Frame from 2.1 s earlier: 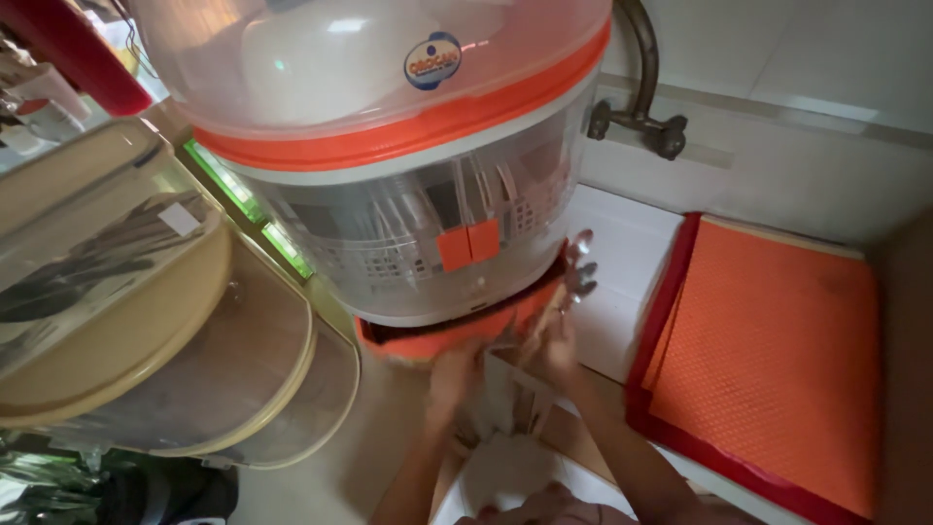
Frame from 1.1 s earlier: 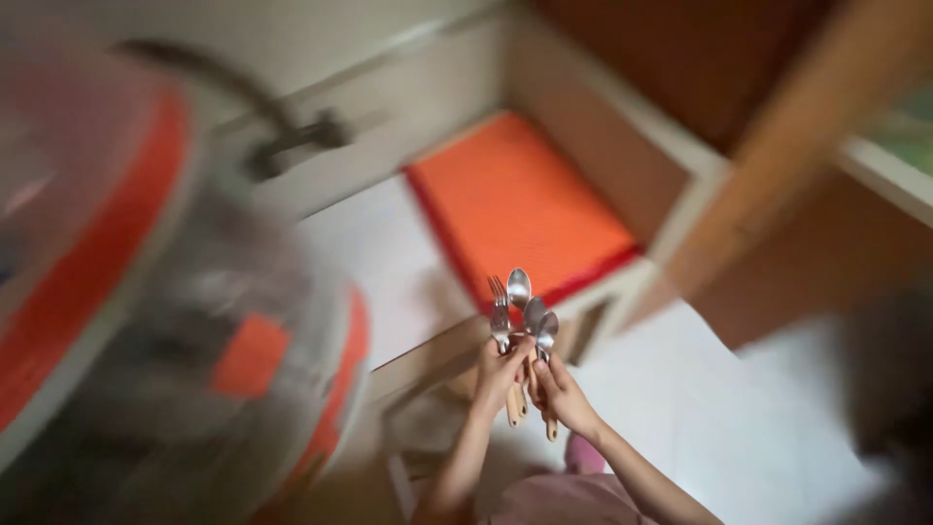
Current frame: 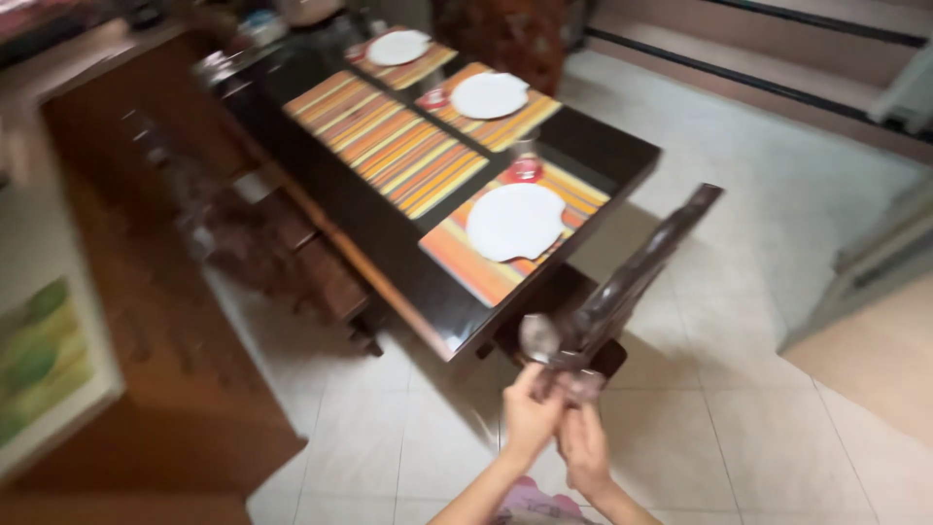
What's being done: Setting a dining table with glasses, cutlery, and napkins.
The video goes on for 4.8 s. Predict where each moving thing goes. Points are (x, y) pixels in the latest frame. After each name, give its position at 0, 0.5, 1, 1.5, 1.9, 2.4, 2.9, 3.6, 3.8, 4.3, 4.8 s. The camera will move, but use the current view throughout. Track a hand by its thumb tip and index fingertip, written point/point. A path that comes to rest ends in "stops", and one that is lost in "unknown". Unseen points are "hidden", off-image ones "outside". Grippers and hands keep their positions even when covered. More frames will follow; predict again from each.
bunch of wooden-handled spoons and forks: (555, 376) (810, 340) (755, 220) (716, 107) (658, 59) (582, 47) (519, 36) (473, 63) (467, 76) (461, 77) (455, 80)
left hand: (566, 374)/(562, 364) (835, 326)/(817, 323) (769, 197)/(770, 217) (711, 90)/(714, 103) (655, 59)/(655, 66) (570, 52)/(574, 53) (514, 33)/(518, 35) (473, 64)/(467, 71) (461, 87)/(458, 93) (454, 87)/(451, 95) (454, 78)/(447, 87)
right hand: (572, 414)/(562, 395) (793, 368)/(786, 358) (763, 249)/(759, 250) (723, 109)/(714, 119) (667, 60)/(663, 62) (599, 46)/(593, 44) (536, 43)/(534, 45) (479, 53)/(479, 61) (477, 55)/(473, 63) (476, 57)/(474, 68) (474, 69)/(464, 81)

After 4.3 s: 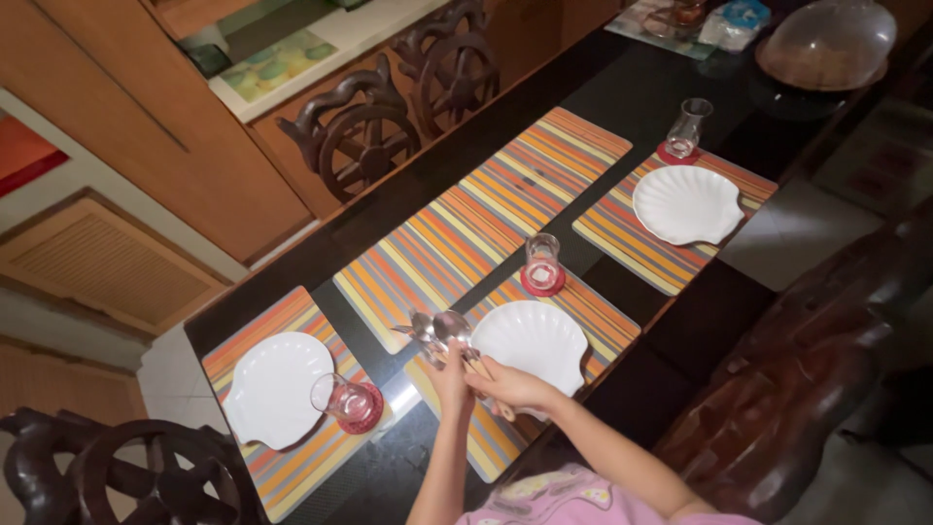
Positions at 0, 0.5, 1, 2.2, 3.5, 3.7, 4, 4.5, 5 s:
bunch of wooden-handled spoons and forks: (456, 350) (455, 341) (482, 348) (464, 362) (435, 387) (430, 386) (433, 392) (447, 385) (438, 396)
wooden-handled spoon: hidden hidden hidden (581, 311) (581, 299) (564, 291) (565, 298) (583, 307) (583, 307)
drinking glass with red coaster: (542, 267) (542, 267) (542, 267) (542, 267) (526, 245) (531, 258) stops
left hand: (452, 340)/(450, 339) (459, 339)/(458, 330) (472, 345)/(478, 334) (466, 354)/(464, 353) (439, 380)/(439, 381) (435, 377)/(434, 379) (438, 382)/(435, 381) (449, 380)/(456, 378) (447, 392)/(446, 387)
right hand: (466, 372)/(471, 373) (472, 374)/(458, 358) (485, 370)/(480, 355) (582, 320)/(589, 319) (534, 283)/(547, 245) (561, 305)/(574, 285) (571, 310)/(572, 294) (488, 384)/(482, 377) (461, 406)/(454, 395)

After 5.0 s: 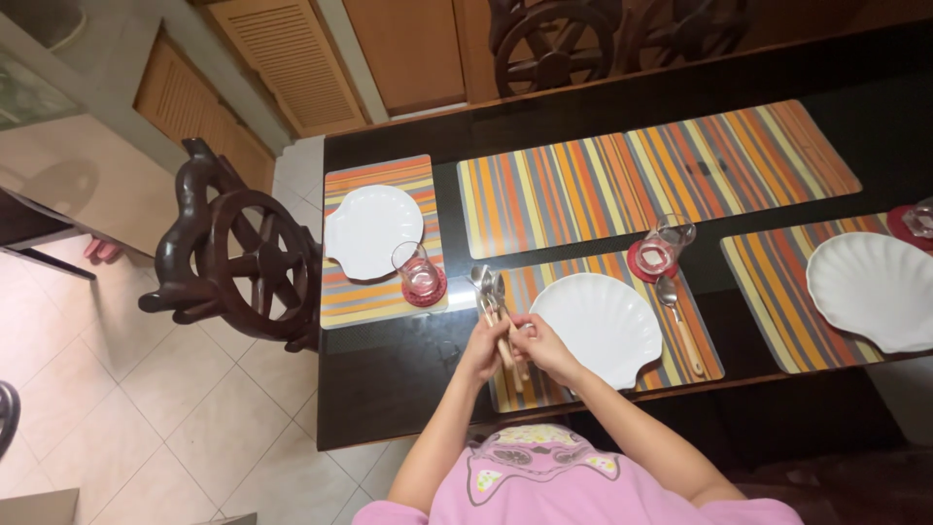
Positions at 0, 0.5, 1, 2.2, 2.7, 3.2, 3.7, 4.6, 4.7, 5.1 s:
bunch of wooden-handled spoons and forks: (496, 314) (497, 313) (501, 316) (466, 267) (436, 281) (448, 278) (539, 303) outside outside outside
wooden-handled spoon: hidden hidden hidden (574, 304) (502, 321) (504, 309) (632, 318) outside outside outside
wooden-handled fork: hidden hidden hidden (541, 297) (499, 313) (505, 309) (517, 311) stops
left hand: (505, 316)/(507, 311) (503, 323)/(505, 307) (512, 322)/(511, 310) (476, 267)/(478, 266) (444, 285)/(445, 281) (455, 281)/(457, 281) (543, 302)/(548, 294) outside outside outside
right hand: (510, 334)/(509, 321) (513, 339)/(508, 319) (517, 329)/(518, 314) (538, 344)/(526, 342) (504, 351)/(515, 352) (506, 341)/(517, 341) (616, 349)/(601, 341) outside outside outside

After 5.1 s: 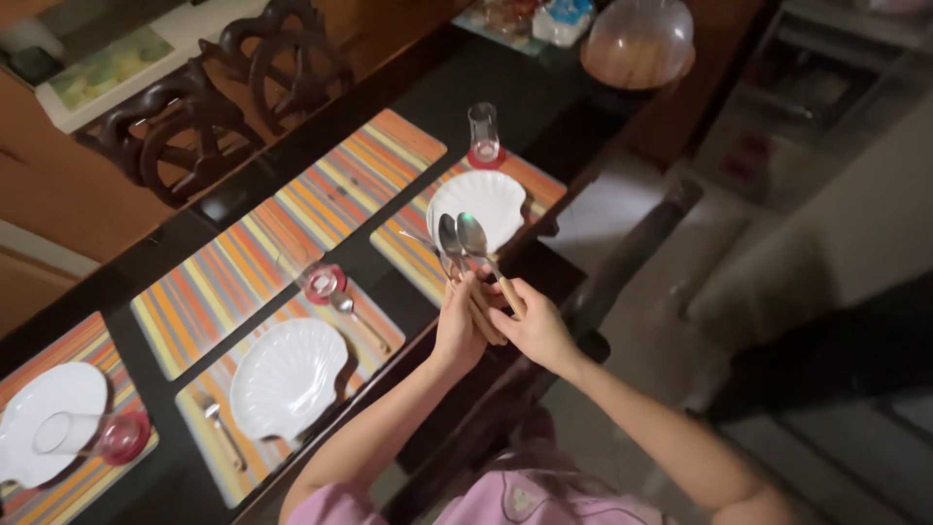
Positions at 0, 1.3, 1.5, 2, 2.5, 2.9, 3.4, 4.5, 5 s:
bunch of wooden-handled spoons and forks: (461, 270) (436, 228) (439, 239) (426, 255) (429, 260) (427, 259) (419, 242) hidden hidden
wooden-handled spoon: (490, 264) (522, 100) (533, 123) (534, 128) stops
drinking glass with red coaster: (484, 140) (484, 140) (484, 140) (484, 140) (488, 129) (483, 126) (488, 115) stops
left hand: (469, 274)/(482, 270) (432, 224)/(439, 223) (435, 231)/(439, 233) (427, 248)/(429, 252) (431, 254)/(432, 258) (430, 254)/(430, 258) (423, 243)/(420, 239) (431, 244)/(423, 250) (429, 247)/(424, 253)
right hand: (489, 309)/(493, 292) (510, 175)/(507, 181) (521, 185)/(527, 188) (505, 175)/(510, 161) (488, 173)/(491, 149) (484, 171)/(486, 146) (497, 144)/(510, 111) (457, 202)/(453, 208) (462, 201)/(459, 206)

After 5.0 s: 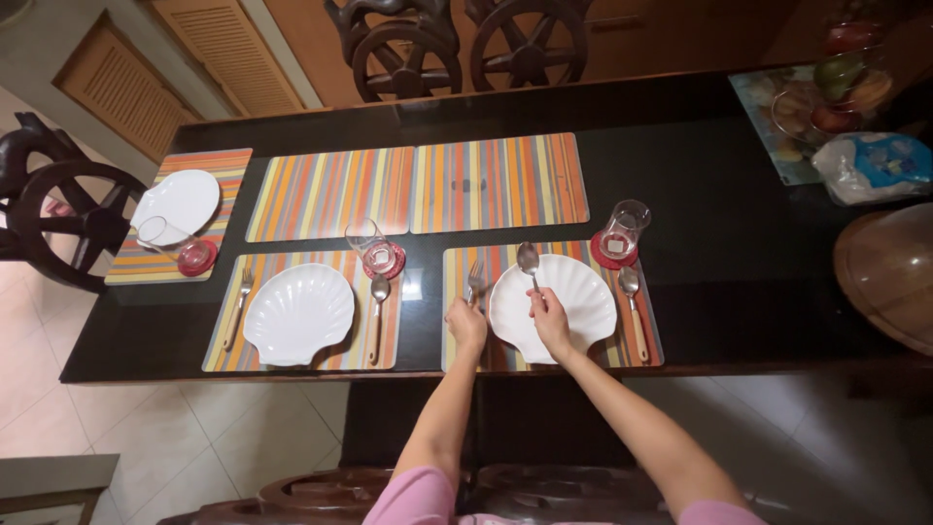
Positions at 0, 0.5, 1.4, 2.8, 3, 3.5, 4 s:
wooden-handled spoon: (534, 283) (537, 285) (508, 289) (139, 339) (131, 308) (197, 285) (248, 256)
wooden-handled fork: (475, 295) (495, 306) stops
wooden-handled fork: hidden (439, 304) (416, 289) outside outside (46, 184) (169, 141)
left hand: (474, 303)/(466, 304) (452, 299)/(442, 304) (427, 293)/(436, 300) outside outside/(9, 338) (112, 215)/(120, 220) (213, 165)/(217, 168)
right hand: (531, 294)/(527, 294) (539, 296)/(533, 296) (512, 301)/(497, 298) (85, 348)/(80, 351) (72, 316)/(70, 314) (140, 275)/(154, 273) (208, 238)/(223, 246)

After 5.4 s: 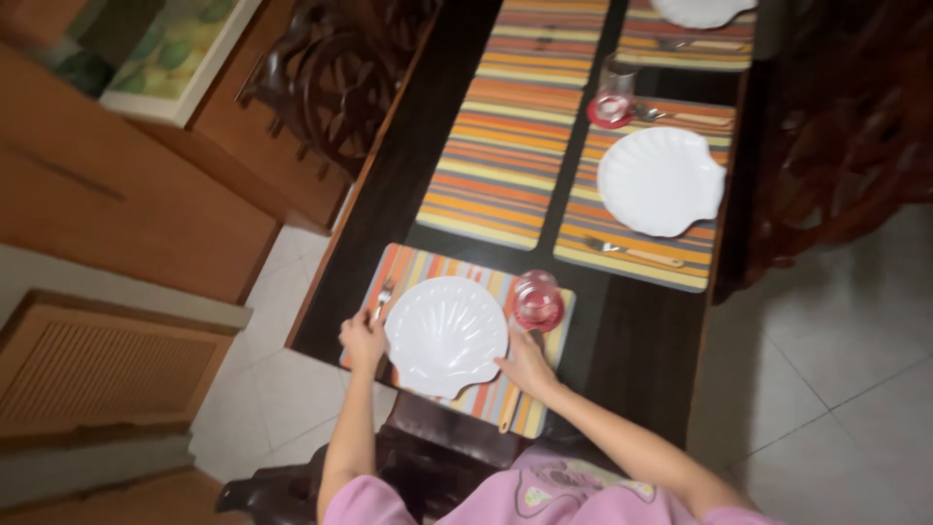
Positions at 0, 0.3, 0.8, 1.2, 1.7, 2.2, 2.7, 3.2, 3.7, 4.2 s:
wooden-handled spoon: (515, 386) (522, 356) (522, 356) hidden hidden hidden hidden hidden hidden hidden
wooden-handled fork: (375, 314) (425, 306) (560, 286) hidden hidden hidden hidden hidden hidden hidden
left hand: (376, 315)/(367, 305) (415, 282)/(398, 279) (812, 286)/(812, 286) (891, 152)/(900, 156) outside outside outside outside outside outside
right hand: (500, 356)/(513, 317) (604, 357)/(598, 358) (926, 301)/(901, 303) outside outside outside outside outside outside outside

